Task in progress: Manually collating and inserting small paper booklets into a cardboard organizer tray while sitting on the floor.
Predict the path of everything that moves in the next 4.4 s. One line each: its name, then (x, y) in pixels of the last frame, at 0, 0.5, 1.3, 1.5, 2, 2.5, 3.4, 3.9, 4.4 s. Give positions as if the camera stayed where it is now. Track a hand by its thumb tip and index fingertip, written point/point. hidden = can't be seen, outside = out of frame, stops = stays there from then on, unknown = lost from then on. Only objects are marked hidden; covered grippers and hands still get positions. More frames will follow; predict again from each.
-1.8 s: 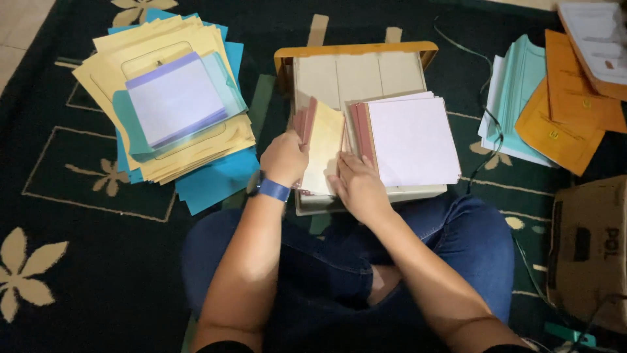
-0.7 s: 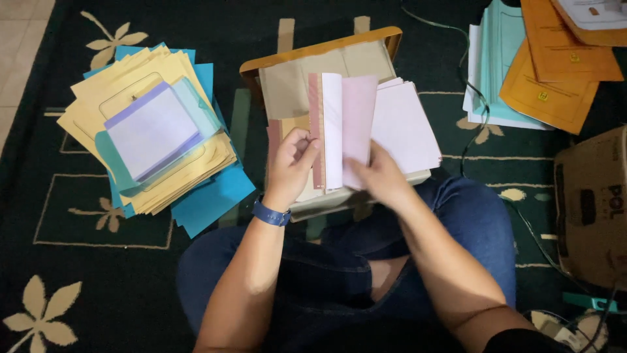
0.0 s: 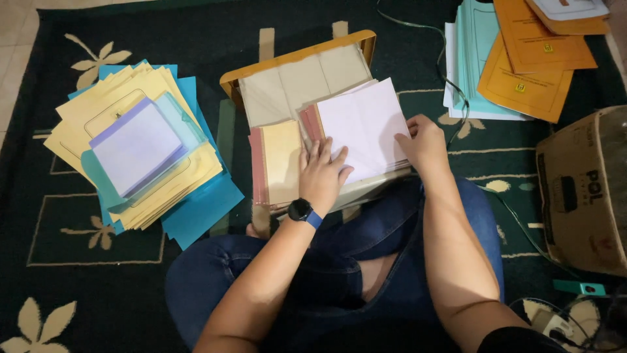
folded cream paper with maroon edge: (280, 162) (280, 162) (280, 162) (283, 167) (279, 167) (276, 167) (360, 123) (362, 130) (371, 131)
left hand: (353, 166)/(347, 148) (354, 168)/(346, 150) (267, 151)/(257, 156) (268, 164)/(264, 168) (255, 169)/(253, 170) (258, 169)/(256, 167) (316, 134)/(314, 138) (363, 177)/(355, 151) (362, 177)/(358, 152)
right hand: (399, 138)/(407, 128) (364, 149)/(359, 124) (318, 175)/(310, 150) (291, 200)/(289, 177) (290, 200)/(286, 177) (289, 197)/(283, 176) (396, 128)/(403, 117) (398, 136)/(410, 114) (356, 131)/(357, 108)

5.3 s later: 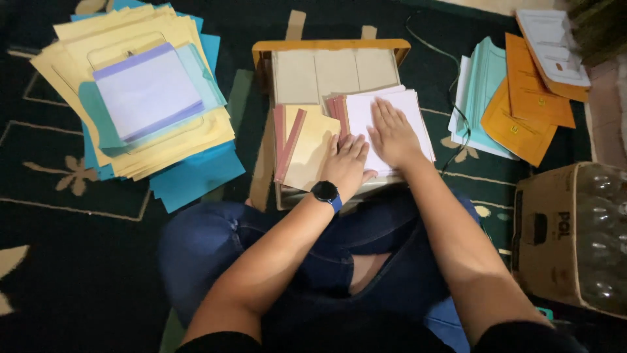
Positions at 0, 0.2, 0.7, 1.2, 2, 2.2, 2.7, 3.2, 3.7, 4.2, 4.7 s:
folded cream paper with maroon edge: (308, 151) (308, 151) (311, 153) (345, 141) (388, 133) (389, 133) (389, 133) (389, 133) (389, 133) hidden hidden
folded cream paper with maroon edge: hidden hidden hidden (303, 137) (303, 137) (303, 137) (303, 137) (303, 137) (305, 144) (372, 121) (380, 132)
left hand: (376, 173)/(365, 143) (370, 157)/(359, 144) (288, 148)/(279, 148) (329, 140)/(332, 136) (376, 168)/(378, 147) (375, 171)/(376, 149) (373, 167)/(371, 141) (339, 142)/(329, 137) (283, 145)/(275, 137) (335, 129)/(332, 127) (358, 148)/(356, 129)
right hand: (369, 127)/(374, 105) (374, 134)/(378, 114) (320, 174)/(329, 153) (329, 165)/(339, 144) (409, 147)/(429, 128) (397, 158)/(386, 129) (370, 122)/(379, 99) (380, 152)/(384, 130) (316, 175)/(321, 156) (397, 143)/(399, 131) (413, 145)/(422, 137)

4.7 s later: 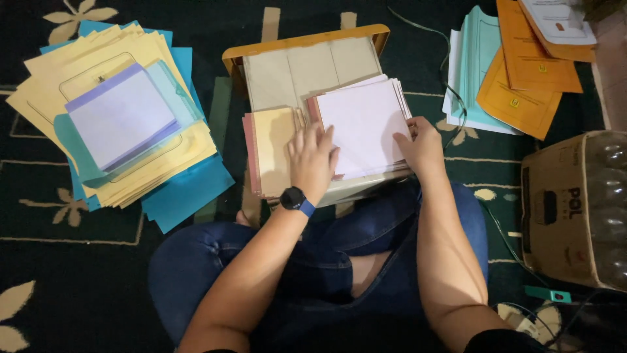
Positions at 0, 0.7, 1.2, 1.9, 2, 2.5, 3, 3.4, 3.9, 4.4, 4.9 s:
folded cream paper with maroon edge: (273, 152) (273, 152) (273, 152) (273, 152) (277, 158) (320, 132) (365, 130) stops
left hand: (338, 148)/(332, 128) (360, 163)/(358, 147) (355, 159)/(343, 135) (266, 148)/(254, 146) (263, 150)/(257, 155) (305, 141)/(303, 137) (330, 145)/(313, 113) (342, 174)/(344, 139) (340, 171)/(343, 134) (341, 174)/(343, 136) (262, 150)/(255, 151)
right hand: (398, 137)/(407, 127) (358, 132)/(356, 106) (366, 150)/(366, 123) (311, 164)/(309, 153) (300, 182)/(297, 165) (306, 160)/(314, 144) (394, 145)/(406, 129) (370, 152)/(366, 128) (358, 150)/(358, 124) (344, 118)/(347, 94) (296, 176)/(297, 153)

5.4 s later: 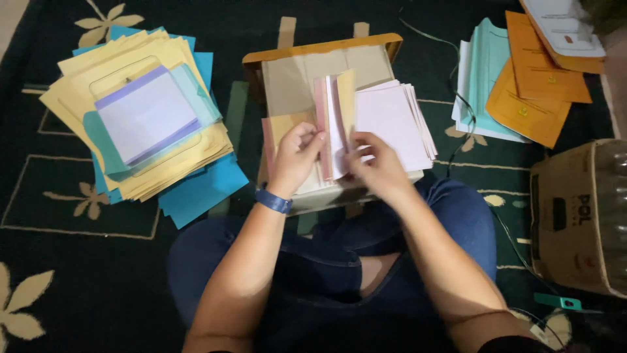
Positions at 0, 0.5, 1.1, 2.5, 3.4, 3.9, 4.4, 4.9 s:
folded cream paper with maroon edge: (336, 126) (373, 122) (374, 126) (383, 132) (383, 132) hidden hidden hidden
folded cream paper with maroon edge: (282, 129) (282, 129) (282, 129) (282, 129) (305, 143) (373, 118) (377, 129) (380, 131)
left hand: (323, 136)/(321, 134) (327, 135)/(314, 123) (347, 147)/(346, 120) (363, 163)/(359, 139) (287, 146)/(278, 139) (331, 129)/(327, 127) (357, 150)/(360, 133) (360, 153)/(356, 132)
right hand: (350, 160)/(350, 137) (407, 133)/(406, 129) (409, 133)/(416, 122) (369, 127)/(369, 102) (314, 183)/(310, 164) (408, 129)/(413, 119) (411, 136)/(428, 116) (372, 125)/(370, 102)

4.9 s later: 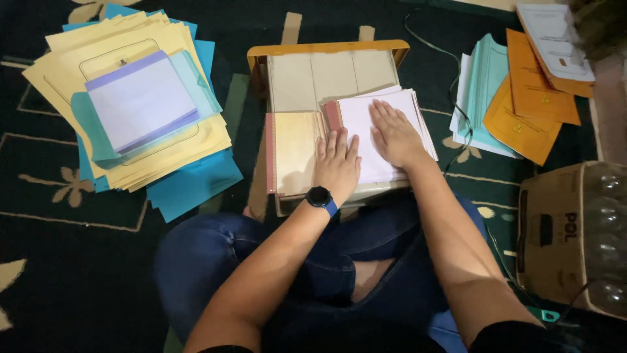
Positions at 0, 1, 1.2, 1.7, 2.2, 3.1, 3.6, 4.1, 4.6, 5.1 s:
folded cream paper with maroon edge: (295, 152) (295, 152) (295, 152) (303, 152) (297, 158) (379, 132) stops
folded cream paper with maroon edge: hidden hidden hidden hidden hidden (294, 156) (294, 156) (294, 156) (294, 156) (266, 174)
left hand: (360, 157)/(356, 136) (354, 154)/(346, 134) (297, 143)/(290, 145) (287, 153)/(277, 152) (267, 155)/(263, 153) (361, 156)/(358, 138) (362, 165)/(357, 145) (355, 160)/(346, 138) (349, 163)/(346, 142) (266, 152)/(233, 137)
right hand: (373, 130)/(372, 106) (374, 155)/(375, 131) (374, 150)/(376, 130) (314, 190)/(319, 168) (333, 175)/(330, 166) (405, 147)/(415, 135) (375, 159)/(371, 133) (370, 153)/(374, 129) (369, 123)/(369, 108) (293, 204)/(287, 175)

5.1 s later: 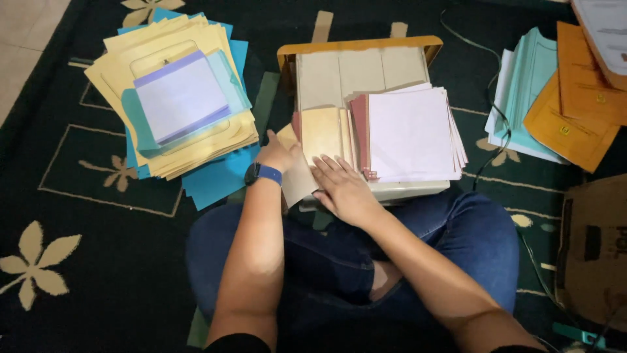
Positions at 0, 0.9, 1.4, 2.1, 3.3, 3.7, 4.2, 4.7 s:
folded cream paper with maroon edge: (294, 167) (376, 124) (403, 137) (402, 137) (402, 137) (402, 137) hidden hidden
folded cream paper with maroon edge: (320, 137) (320, 137) (320, 137) (320, 137) (321, 139) (312, 128) (405, 109) (406, 126)
left hand: (296, 146)/(267, 131) (349, 118)/(351, 123) (382, 165)/(382, 145) (386, 169)/(375, 141) (299, 145)/(290, 139) (288, 131)/(282, 130) (350, 124)/(344, 123) (376, 160)/(373, 137)
right hand: (315, 195)/(311, 167) (378, 152)/(375, 153) (429, 149)/(441, 139) (390, 136)/(396, 114) (331, 176)/(334, 153) (331, 169)/(341, 142) (424, 141)/(433, 134) (433, 146)/(445, 135)

